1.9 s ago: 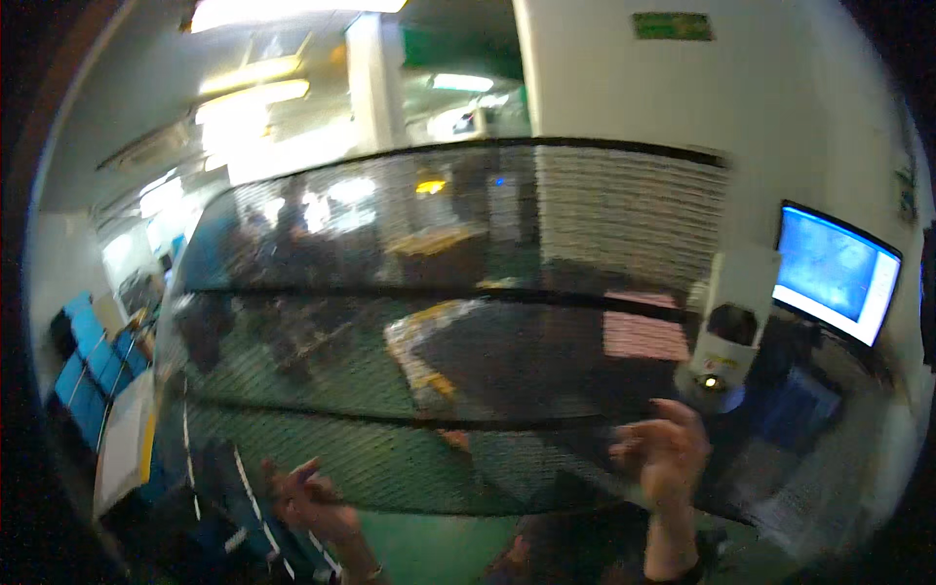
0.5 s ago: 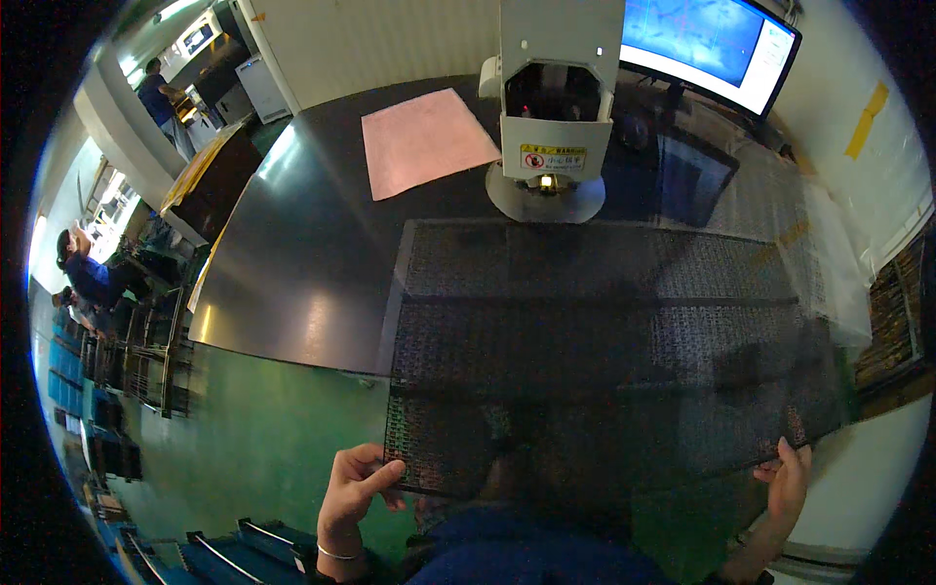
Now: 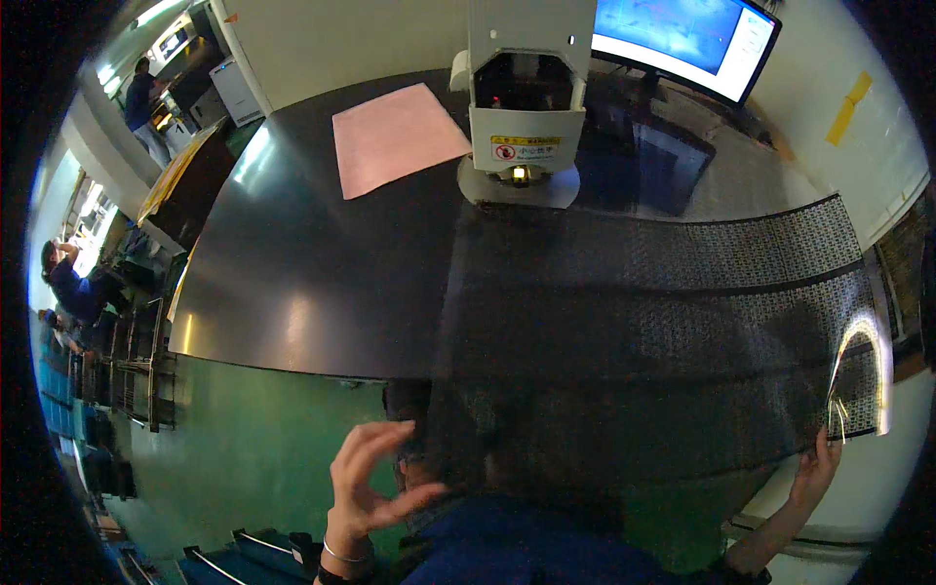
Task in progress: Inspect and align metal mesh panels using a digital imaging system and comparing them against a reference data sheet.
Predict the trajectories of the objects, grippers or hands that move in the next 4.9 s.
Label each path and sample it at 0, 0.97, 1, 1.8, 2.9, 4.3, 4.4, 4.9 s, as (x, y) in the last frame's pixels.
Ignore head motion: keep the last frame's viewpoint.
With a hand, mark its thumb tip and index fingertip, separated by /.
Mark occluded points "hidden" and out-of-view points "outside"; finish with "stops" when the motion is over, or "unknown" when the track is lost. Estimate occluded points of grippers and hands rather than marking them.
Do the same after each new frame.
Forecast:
black mesh-patterned sheet: (673, 351) (685, 326) (685, 325) (684, 320) (711, 332) (354, 358) (353, 371) (377, 364)
left hand: (434, 476)/(398, 418) (508, 456)/(503, 380) (508, 454)/(502, 379) (507, 452)/(505, 374) (501, 452)/(497, 380) (212, 444)/(191, 430) (230, 457)/(204, 442) (237, 454)/(219, 439)
right hand: (825, 431)/(827, 430) (828, 429)/(832, 431) (829, 428)/(831, 432) (826, 427)/(830, 425) (828, 423)/(824, 420) (616, 504)/(584, 453) (581, 489)/(564, 420) (591, 418)/(581, 397)

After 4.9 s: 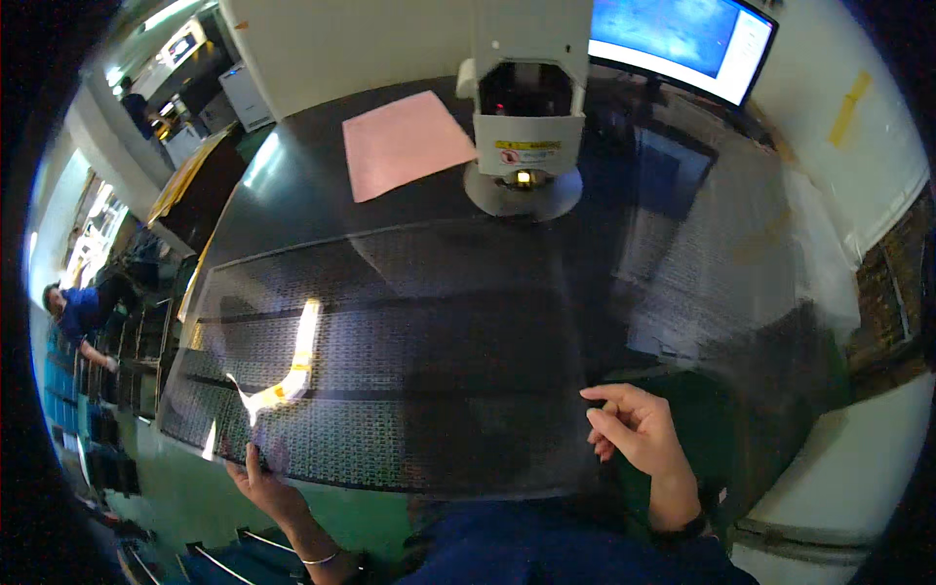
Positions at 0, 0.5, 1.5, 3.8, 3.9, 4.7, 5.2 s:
black mesh-patterned sheet: (388, 358) (399, 329) (405, 309) (675, 354) (675, 352) (668, 336) (668, 336)
left hand: (245, 445)/(228, 430) (248, 433)/(236, 424) (257, 420)/(237, 420) (482, 442)/(485, 389) (485, 441)/(489, 390) (494, 410)/(498, 366) (493, 406)/(501, 362)
right hand: (595, 414)/(586, 394) (588, 428)/(579, 400) (603, 390)/(593, 373) (842, 462)/(846, 439) (842, 461)/(846, 437) (845, 442)/(846, 420) (846, 440)/(846, 417)

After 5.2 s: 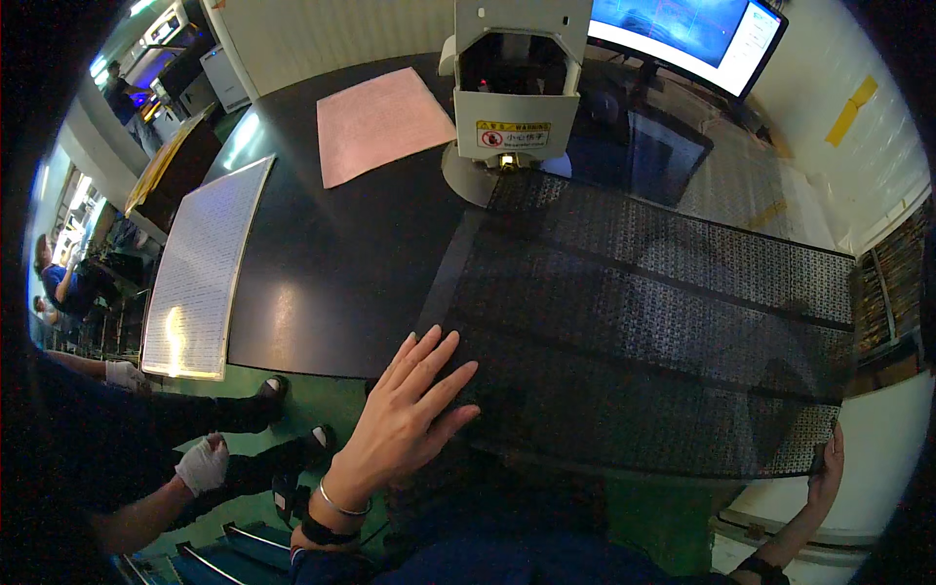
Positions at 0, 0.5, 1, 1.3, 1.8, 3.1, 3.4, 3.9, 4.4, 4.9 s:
black mesh-patterned sheet: (655, 333) (655, 332) (647, 331) (631, 347) (628, 335) (774, 289) (726, 232) stops
white copper-edged panel with blue back: (202, 269) (202, 269) (202, 269) (202, 269) (202, 269) (202, 269) (202, 269) (202, 269) (200, 289) (218, 337)
left hand: (469, 412)/(477, 366) (467, 410)/(474, 364) (342, 394)/(346, 386) (365, 378)/(392, 391) (371, 385)/(377, 363) (462, 415)/(471, 380) (393, 417)/(402, 393) (293, 403)/(306, 393) (207, 376)/(213, 374) (229, 457)/(228, 451)
right hand: (832, 442)/(833, 418) (832, 439)/(834, 417) (833, 438)/(834, 415) (824, 439)/(828, 416) (825, 434)/(824, 416) (706, 416)/(722, 382) (678, 339)/(676, 303) (686, 313)/(663, 287) (670, 316)/(641, 292) (634, 286)/(636, 260)

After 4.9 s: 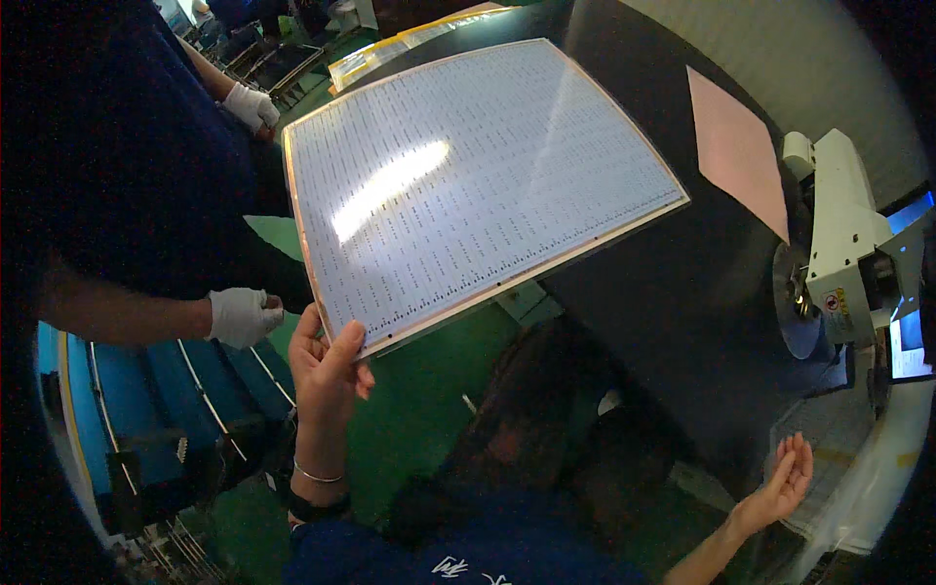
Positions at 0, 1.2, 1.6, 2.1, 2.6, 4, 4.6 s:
white copper-edged panel with blue back: (468, 183) (467, 187) (454, 195) (456, 194) (461, 185) (474, 155) (480, 153)
left hand: (354, 322)/(351, 309) (379, 353)/(389, 356) (370, 356)/(404, 367) (386, 358)/(409, 371) (376, 359)/(391, 372) (313, 280)/(322, 295) (309, 274)/(337, 280)
right hand: (793, 455)/(803, 439) (776, 430)/(790, 417) stops

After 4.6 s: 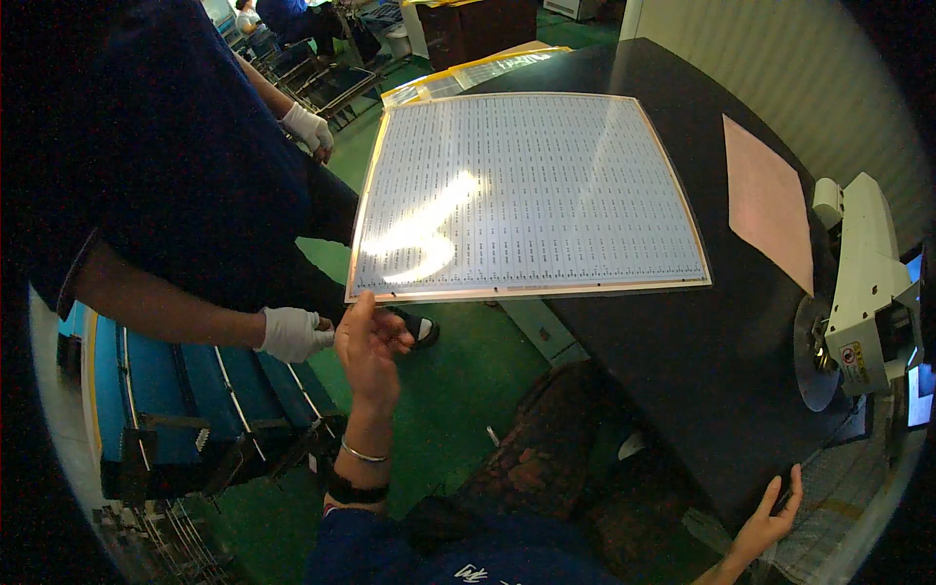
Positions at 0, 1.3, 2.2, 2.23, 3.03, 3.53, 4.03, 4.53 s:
white copper-edged panel with blue back: (526, 196) (528, 204) outside outside (570, 69) (575, 185) (548, 214) (527, 204)
left hand: (354, 293)/(380, 302) (440, 290)/(451, 281) (409, 159)/(413, 124) (373, 101)/(369, 62) (370, 91)/(392, 84) (496, 264)/(515, 252) (461, 302)/(496, 283) (351, 202)/(364, 202)
right hand: (783, 480)/(797, 466) (772, 482)/(784, 469) (766, 474)/(778, 462) (765, 472)/(778, 461) (769, 480)/(780, 469) (766, 480)/(778, 468) (772, 486)/(784, 472) (774, 481)/(784, 467)

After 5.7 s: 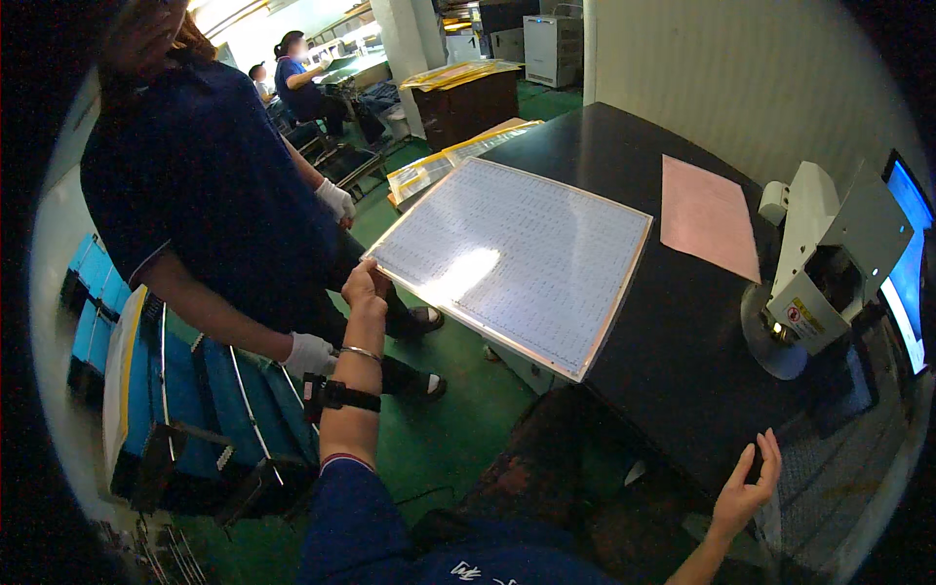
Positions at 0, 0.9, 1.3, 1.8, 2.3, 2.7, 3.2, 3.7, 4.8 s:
left hand: (371, 258)/(370, 258) (408, 280)/(415, 281) (580, 422)/(587, 420) (603, 532)/(618, 514) (580, 505)/(585, 495) (598, 529)/(607, 519) (595, 522)/(602, 513) unknown

